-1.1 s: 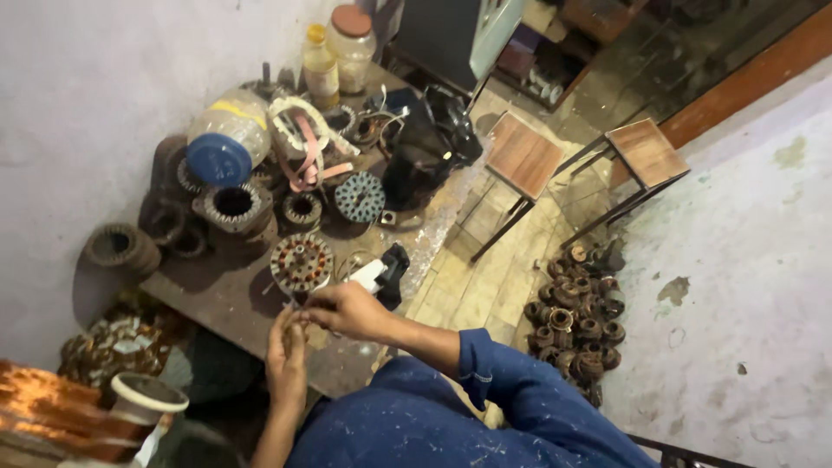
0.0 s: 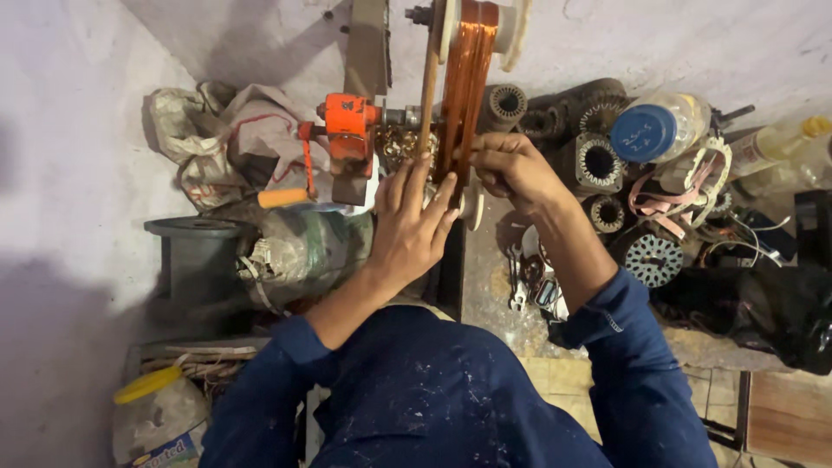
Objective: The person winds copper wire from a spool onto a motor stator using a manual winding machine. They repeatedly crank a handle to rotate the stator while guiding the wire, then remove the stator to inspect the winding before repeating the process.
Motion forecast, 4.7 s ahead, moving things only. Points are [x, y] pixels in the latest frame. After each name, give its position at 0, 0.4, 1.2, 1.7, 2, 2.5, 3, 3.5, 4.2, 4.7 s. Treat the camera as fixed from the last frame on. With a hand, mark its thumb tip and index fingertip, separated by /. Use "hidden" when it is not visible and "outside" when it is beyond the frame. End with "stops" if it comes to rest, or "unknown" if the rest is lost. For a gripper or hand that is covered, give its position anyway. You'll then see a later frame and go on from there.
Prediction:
left hand: [452, 211]/[450, 177] [455, 166]/[459, 138] [468, 163]/[464, 159] [464, 208]/[465, 205] [420, 87]/[414, 67] [421, 68]/[412, 39] [420, 70]/[412, 48] [450, 125]/[450, 100] [471, 162]/[465, 148] [475, 163]/[461, 158]
right hand: [474, 155]/[468, 157] [469, 156]/[460, 161] [469, 167]/[473, 144] [474, 153]/[470, 160] [472, 165]/[480, 149] [478, 160]/[480, 156] [480, 157]/[473, 157] [482, 164]/[482, 161] [527, 137]/[498, 144] [499, 182]/[499, 177]

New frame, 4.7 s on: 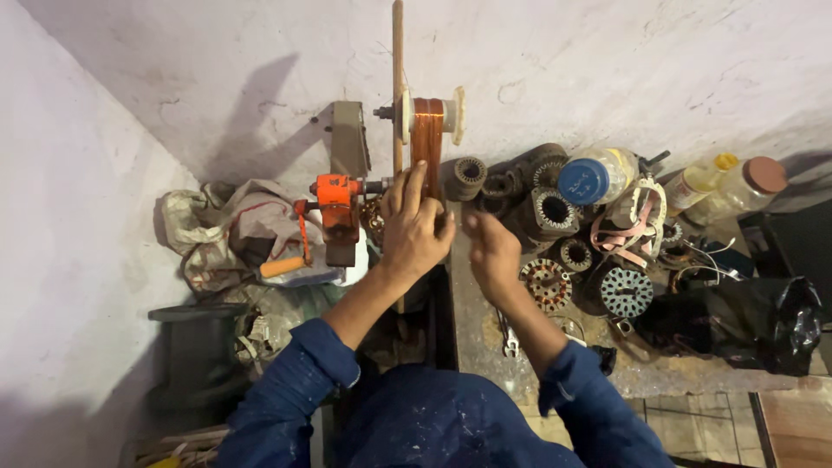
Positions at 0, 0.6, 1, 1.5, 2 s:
wooden winding arm with two white spools and copper coil: [425, 172] [426, 181] [426, 181] [426, 181] [431, 209]
crank handle with orange grip: [286, 265] [286, 265] [286, 261] [278, 257] [274, 238]
left hand: [445, 216]/[433, 213] [420, 216]/[381, 178] [333, 273]/[296, 215] [299, 250]/[299, 214] [290, 263]/[297, 209]
right hand: [469, 231]/[468, 227] [475, 286]/[476, 270] [452, 300]/[438, 293] [459, 322]/[448, 324] [446, 348]/[434, 359]

